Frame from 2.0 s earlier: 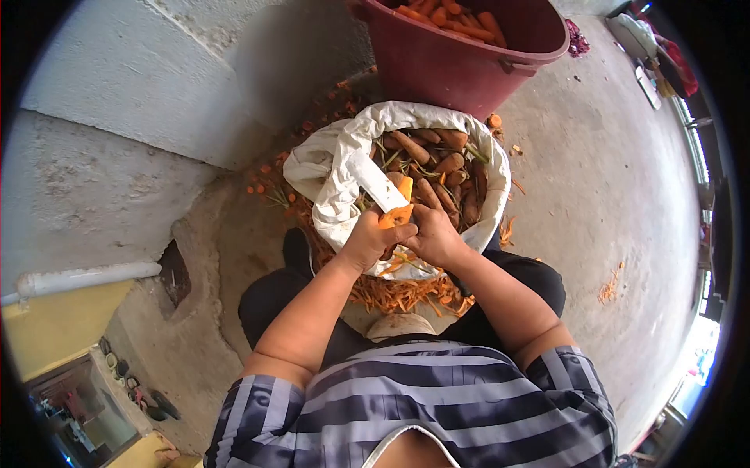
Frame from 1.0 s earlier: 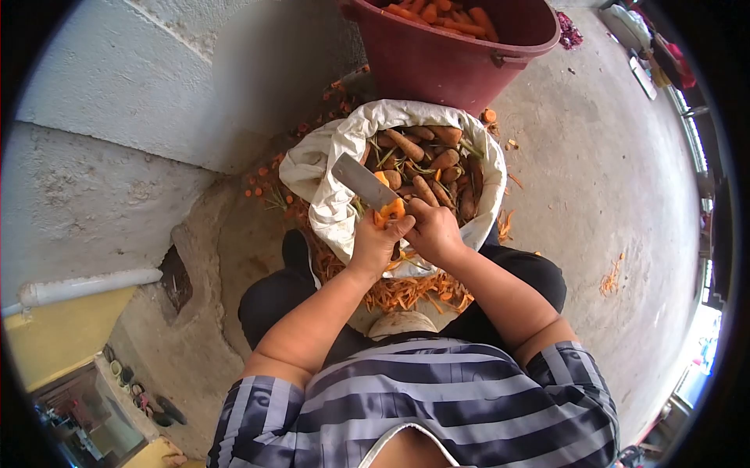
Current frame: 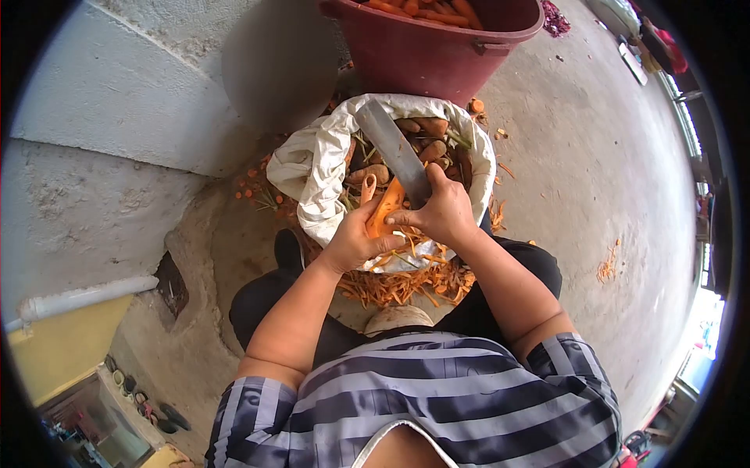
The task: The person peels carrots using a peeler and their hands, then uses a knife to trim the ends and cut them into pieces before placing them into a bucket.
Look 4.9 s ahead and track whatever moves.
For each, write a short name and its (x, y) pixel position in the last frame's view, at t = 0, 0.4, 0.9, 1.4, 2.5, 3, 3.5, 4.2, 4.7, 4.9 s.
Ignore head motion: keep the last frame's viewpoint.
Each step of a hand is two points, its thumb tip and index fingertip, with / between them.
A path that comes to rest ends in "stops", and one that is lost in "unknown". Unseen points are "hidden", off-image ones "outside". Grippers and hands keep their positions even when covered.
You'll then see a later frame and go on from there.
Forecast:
large knife with black handle: (405, 167) (392, 174) (394, 169) (387, 174) (377, 191) (361, 201) (365, 215) (400, 246) (454, 198) (426, 225)
peeled carrot with blemishes: (386, 208) (383, 212) (384, 211) (383, 214) (386, 203) (377, 200) (389, 207) (302, 127) hidden hidden
left hand: (403, 242)/(402, 200) (407, 243)/(398, 205) (409, 247)/(396, 197) (410, 242)/(399, 209) (403, 241)/(399, 210) (400, 252)/(393, 213) (402, 260)/(401, 243) (344, 172)/(321, 145) (380, 182)/(377, 178) (349, 194)/(339, 176)
right hand: (393, 221)/(429, 187) (382, 227)/(423, 192) (386, 225)/(429, 186) (381, 223)/(421, 194) (380, 222)/(392, 209) (373, 241)/(394, 218) (377, 236)/(397, 217) (415, 250)/(421, 235) (455, 223)/(464, 201) (441, 241)/(440, 225)

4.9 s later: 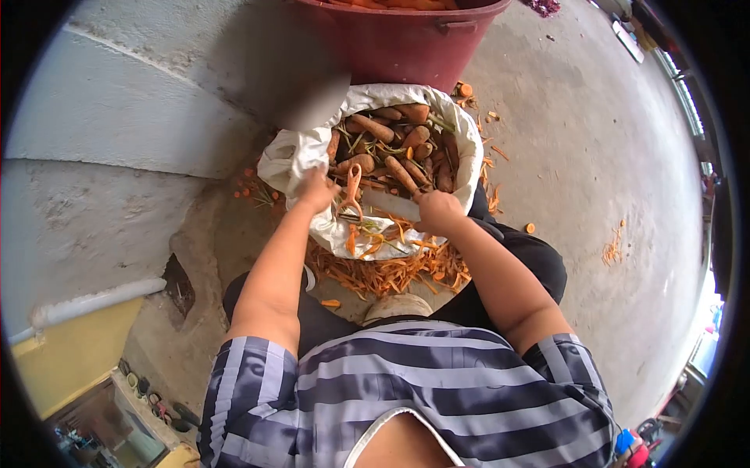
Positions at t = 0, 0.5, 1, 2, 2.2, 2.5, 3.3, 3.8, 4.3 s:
large knife with black handle: (402, 208) (393, 183) stops
orange Y-shaped peeler: (352, 192) (352, 192) (358, 164) (337, 214) (401, 153) (317, 266) (394, 177) (393, 175) (385, 184)
slender carrot: (333, 146) (329, 135) (341, 129) (328, 252) (328, 252) (316, 265) (319, 280) (322, 282) (318, 286)
left hand: (333, 185)/(323, 167) (331, 150)/(327, 142) (343, 148)/(331, 134) (324, 224)/(342, 226) (321, 233)/(343, 238) (314, 245)/(333, 245) (310, 262)/(334, 266) (315, 263)/(336, 269) (315, 267)/(333, 272)
right hand: (423, 225)/(421, 209) (365, 181)/(374, 177) (356, 164)/(357, 159) (334, 203)/(337, 197) (396, 133)/(403, 129) (304, 257)/(311, 241) (394, 151)/(401, 151) (388, 157)/(394, 156) (382, 163)/(389, 165)

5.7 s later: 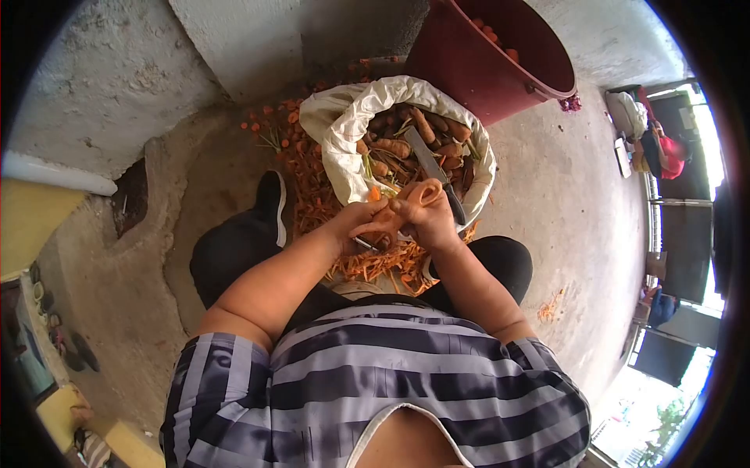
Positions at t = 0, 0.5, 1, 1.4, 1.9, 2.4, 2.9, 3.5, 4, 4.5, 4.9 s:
large knife with black handle: (431, 167) (431, 167) (431, 167) (431, 167) (431, 167) (431, 167) (432, 168) (417, 161) (405, 161) (395, 163) (382, 166)
orange Y-shaped peeler: (403, 214) (406, 215) (416, 208) (457, 169) (458, 165) (405, 152) (395, 146) stops
slender carrot: (387, 215) (389, 212) (388, 215) (385, 218) (388, 223) (372, 208) (369, 200) (383, 197) (375, 197) (363, 207) (364, 204)
left hand: (387, 194)/(398, 212) (390, 198)/(400, 213) (387, 198)/(398, 213) (384, 196)/(396, 212) (388, 201)/(402, 218) (382, 178)/(390, 186) (384, 178)/(385, 175) (400, 203)/(405, 182) (396, 195)/(399, 174) (385, 171)/(388, 179) (386, 168)/(393, 171)
right hand: (403, 194)/(410, 191) (405, 201)/(412, 195) (415, 193)/(420, 189) (463, 151)/(465, 155) (467, 148)/(467, 152) (425, 160)/(434, 155) (436, 176)/(440, 175) (415, 190)/(419, 173) (403, 178)/(414, 173) (390, 211)/(416, 179) (381, 211)/(412, 181)

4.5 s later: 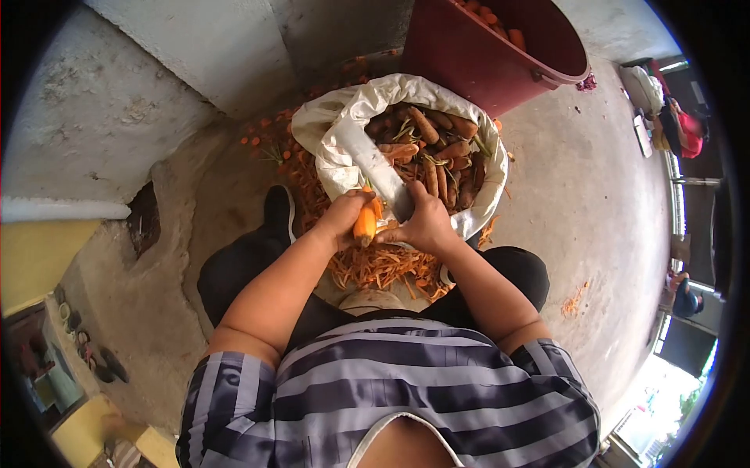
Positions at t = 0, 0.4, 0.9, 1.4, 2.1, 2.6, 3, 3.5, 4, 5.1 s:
large knife with black handle: (384, 181) (369, 187) (411, 172) (409, 177) (459, 166) (435, 181) (435, 184) (431, 180) (438, 136) (342, 61)
orange Y-shaped peeler: (396, 152) (396, 152) (396, 152) (396, 152) (396, 152) (402, 154) (394, 189) stops
slender carrot: (367, 219) (367, 216) (384, 196) (388, 201) (378, 91) (331, 81) (331, 81) (331, 81) (331, 81) (331, 46)
thick unpeeled carrot: hidden hidden hidden hidden (383, 175) (383, 175) (399, 153) (380, 140) (287, 111) (240, 102)
left hand: (373, 193)/(379, 199) (373, 190)/(383, 191) (378, 185)/(376, 191) (397, 207)/(376, 210) (414, 100)/(408, 92) (401, 147)/(394, 144) (393, 162)/(385, 153) (376, 143)/(371, 152) (288, 121)/(288, 118) (238, 109)/(236, 103)
right hand: (380, 238)/(409, 198) (368, 241)/(402, 202) (408, 180)/(407, 192) (417, 179)/(410, 206) (457, 169)/(445, 182) (436, 201)/(450, 189) (399, 199)/(406, 180) (443, 198)/(455, 187) (460, 168)/(469, 154) (340, 83)/(347, 75)

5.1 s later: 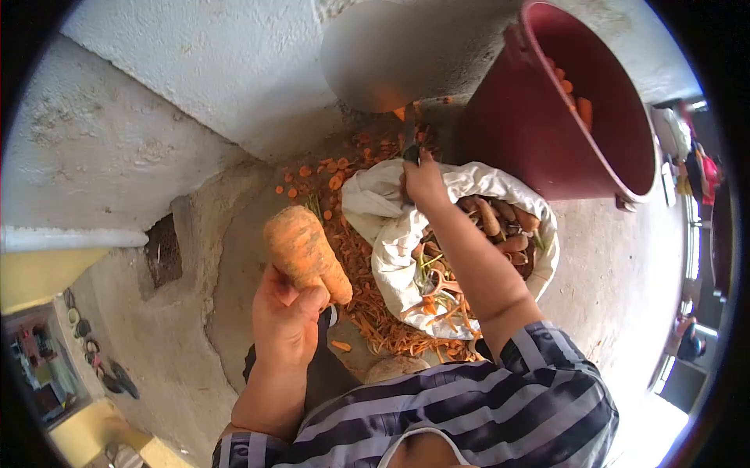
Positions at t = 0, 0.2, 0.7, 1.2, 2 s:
large knife with black handle: (410, 135) (483, 174) (585, 329) (585, 317) (506, 300)
slender carrot: (396, 109) (442, 48) hidden hidden hidden
thick unpeeled carrot: (307, 254) (351, 279) (438, 324) (503, 351) (481, 317)
left hand: (316, 295)/(299, 248) (371, 313)/(344, 250) (414, 311)/(415, 292) (491, 364)/(480, 331) (483, 318)/(483, 303)
right hand: (406, 164)/(413, 151) (478, 239)/(497, 195) (566, 379)/(576, 347) (561, 349)/(560, 339) (508, 332)/(515, 323)

